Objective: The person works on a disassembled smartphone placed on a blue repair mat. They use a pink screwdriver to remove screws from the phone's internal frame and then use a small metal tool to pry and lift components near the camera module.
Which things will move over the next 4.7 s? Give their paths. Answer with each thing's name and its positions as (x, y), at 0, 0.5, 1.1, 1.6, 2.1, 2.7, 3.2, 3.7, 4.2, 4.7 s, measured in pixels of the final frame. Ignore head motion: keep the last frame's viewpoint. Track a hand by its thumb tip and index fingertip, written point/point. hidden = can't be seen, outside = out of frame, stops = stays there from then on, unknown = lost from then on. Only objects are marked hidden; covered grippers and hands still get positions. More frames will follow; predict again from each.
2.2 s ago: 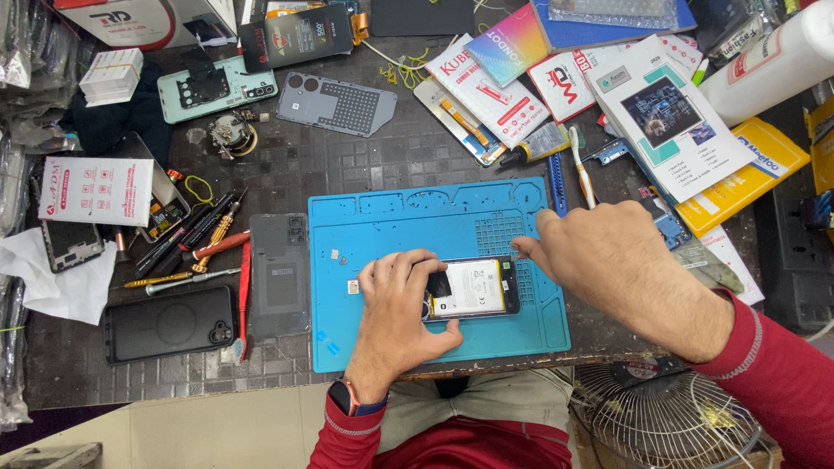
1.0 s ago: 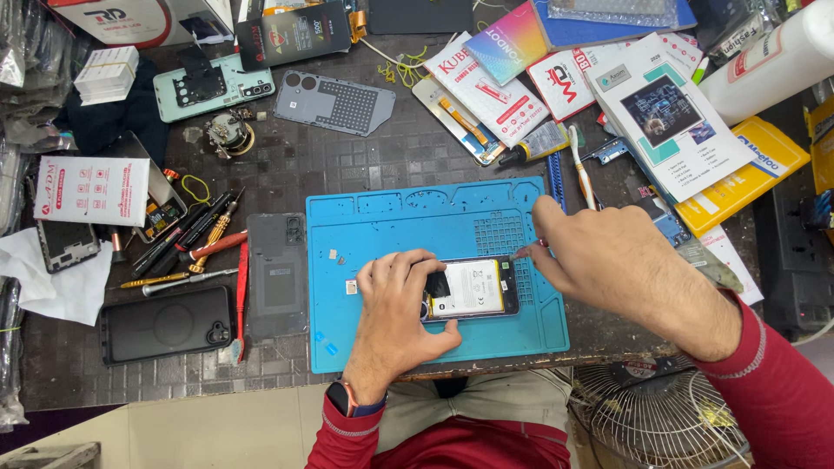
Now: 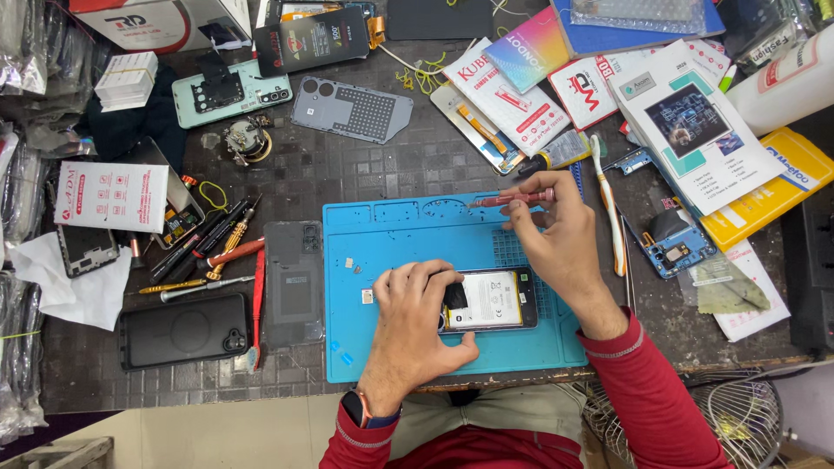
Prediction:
pink precision screwdriver: (511, 199) (507, 197) (563, 223) (585, 285) (581, 286) (582, 287) (581, 287) (544, 304) stops
left hand: (468, 336)/(455, 277) (468, 335)/(453, 275) (467, 335)/(454, 276) (468, 335)/(455, 275) (468, 337)/(454, 277) (468, 337)/(455, 277) (470, 337)/(456, 278) (486, 333)/(477, 305) (477, 322)/(475, 318) (479, 322)/(475, 317)
right hand: (514, 201)/(524, 186) (510, 201)/(520, 186) (564, 218)/(595, 194) (567, 287)/(618, 263) (562, 288)/(612, 264) (562, 289)/(610, 269) (561, 288)/(611, 269) (521, 309)/(568, 281) stops

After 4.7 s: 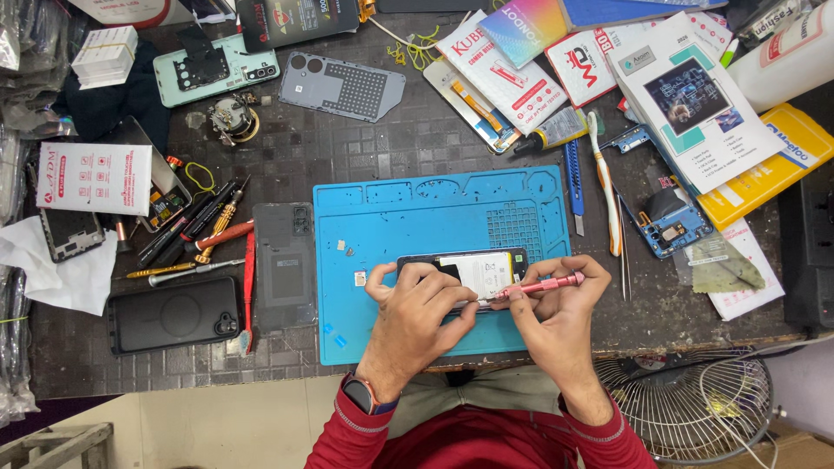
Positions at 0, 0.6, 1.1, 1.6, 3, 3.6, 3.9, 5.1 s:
pink precision screwdriver: (537, 287) (581, 272) (582, 271) (581, 273) (564, 282) (521, 262) (533, 275) (523, 273)
right hand: (514, 293)/(559, 262) (557, 270)/(610, 253) (560, 267)/(608, 254) (558, 270)/(607, 255) (541, 281)/(587, 273) (524, 279)/(525, 253) (541, 281)/(566, 267) (534, 281)/(561, 270)

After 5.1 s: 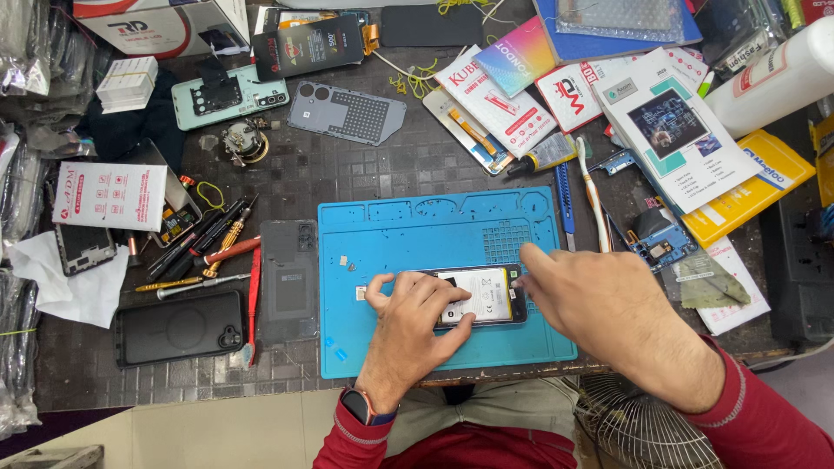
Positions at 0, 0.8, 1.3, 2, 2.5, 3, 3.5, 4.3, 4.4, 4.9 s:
pink precision screwdriver: (519, 281) (534, 252) (496, 186) (506, 211) (485, 250) (529, 249) (557, 251) (580, 280) (583, 291) (572, 305)
left hand: (469, 318)/(463, 300) (468, 315)/(464, 299) (467, 311)/(463, 298) (454, 301)/(445, 273) (440, 278)/(430, 259) (439, 275)/(434, 273) (452, 235)/(442, 238) (448, 241)/(438, 243) stops
right hand: (530, 289)/(555, 279) (537, 251)/(540, 229) (499, 184)/(513, 173) (510, 205)/(523, 190) (491, 247)/(504, 228) (533, 246)/(549, 232) (563, 245)/(580, 235) (556, 282)/(610, 254) (558, 294)/(619, 264) (550, 309)/(611, 275)

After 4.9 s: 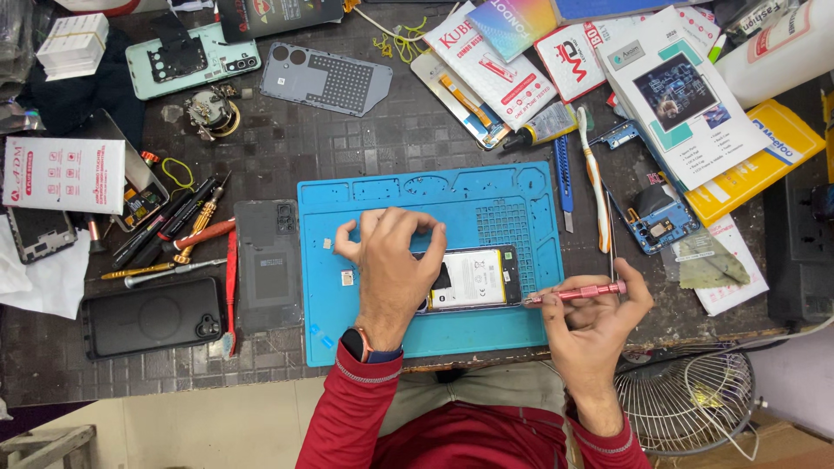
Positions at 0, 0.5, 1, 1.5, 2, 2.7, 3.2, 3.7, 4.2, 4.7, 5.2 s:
pink precision screwdriver: (573, 293) (570, 296) (573, 298) (567, 290) (564, 289) (563, 289) (564, 291) (577, 305) (576, 309) (560, 320) (566, 305)
left hand: (442, 228)/(433, 232) (442, 229)/(432, 233) (460, 245)/(451, 246) (498, 299)/(496, 293) (496, 299)/(490, 295) (496, 297)/(490, 295) (496, 297)/(489, 295) (496, 296)/(487, 294) (496, 290)/(487, 290) stops
right hand: (550, 296)/(616, 262) (546, 299)/(609, 267) (549, 295)/(609, 270) (545, 282)/(602, 267) (541, 282)/(596, 264) (541, 282)/(594, 265) (541, 281)/(595, 267) (549, 296)/(624, 281) (551, 309)/(622, 284) (531, 318)/(584, 302) (539, 309)/(601, 282)

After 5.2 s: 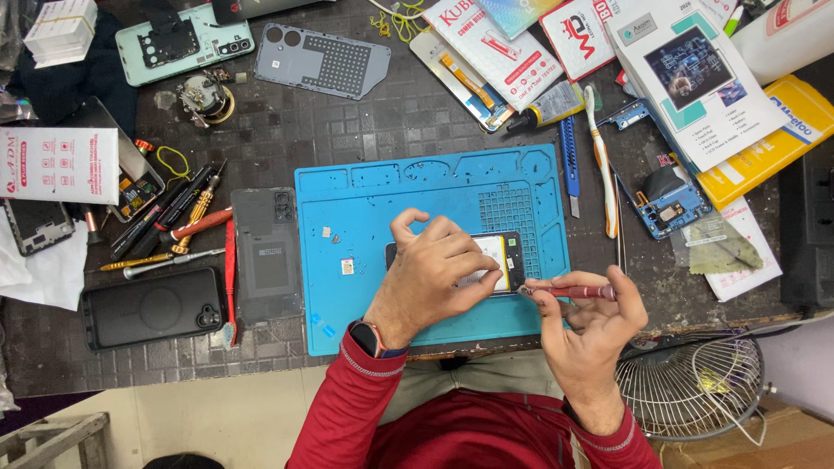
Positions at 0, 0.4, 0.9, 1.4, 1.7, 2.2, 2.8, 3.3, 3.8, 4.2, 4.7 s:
pink precision screwdriver: (569, 292) (568, 291) (556, 298) (538, 300) (524, 294) (531, 289) stops
left hand: (496, 274)/(488, 273) (495, 275)/(488, 274) (495, 274)/(487, 274) (494, 273)/(486, 273) (494, 273)/(483, 272) (487, 264)/(468, 270) (478, 255)/(465, 263) (480, 255)/(464, 265) (466, 247)/(457, 251) (452, 245)/(451, 255) (446, 241)/(448, 255)
right hand: (542, 295)/(606, 268) (542, 294)/(603, 268) (530, 299)/(580, 276) (535, 306)/(550, 289) (528, 304)/(522, 277) (542, 301)/(568, 287) (535, 292)/(570, 283) (538, 303)/(570, 288) (541, 312)/(567, 290) (543, 312)/(567, 289) (522, 301)/(542, 269)

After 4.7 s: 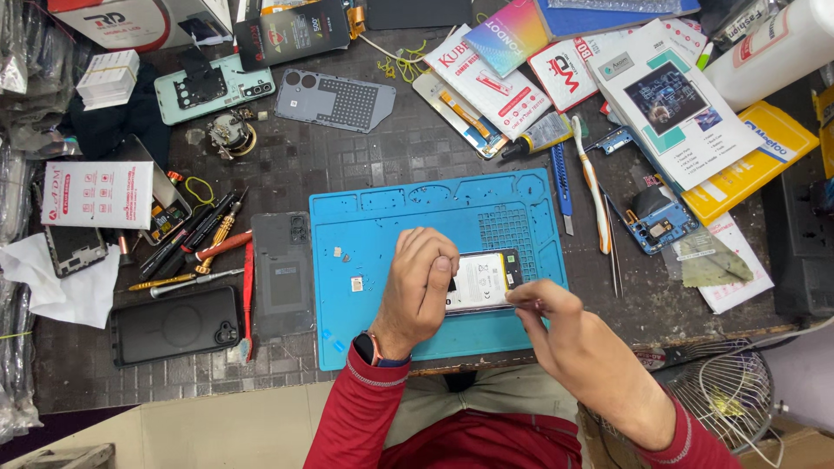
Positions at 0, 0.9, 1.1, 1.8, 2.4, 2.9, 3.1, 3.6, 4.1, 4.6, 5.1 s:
pink precision screwdriver: (529, 304) (529, 268) (525, 273) (588, 247) (546, 250) (539, 255) (539, 256) (545, 248) stops
left hand: (446, 258)/(448, 271) (452, 259)/(454, 265) (452, 259)/(454, 266) (447, 259)/(465, 261) stops
right hand: (519, 315)/(536, 282) (493, 271)/(562, 244) (492, 275)/(558, 251) (552, 248)/(636, 227) (524, 261)/(572, 227) (519, 265)/(555, 237) (518, 266)/(555, 236) (522, 262)/(573, 223) (523, 260)/(575, 222) (525, 259)/(581, 220) (529, 256)/(583, 216)

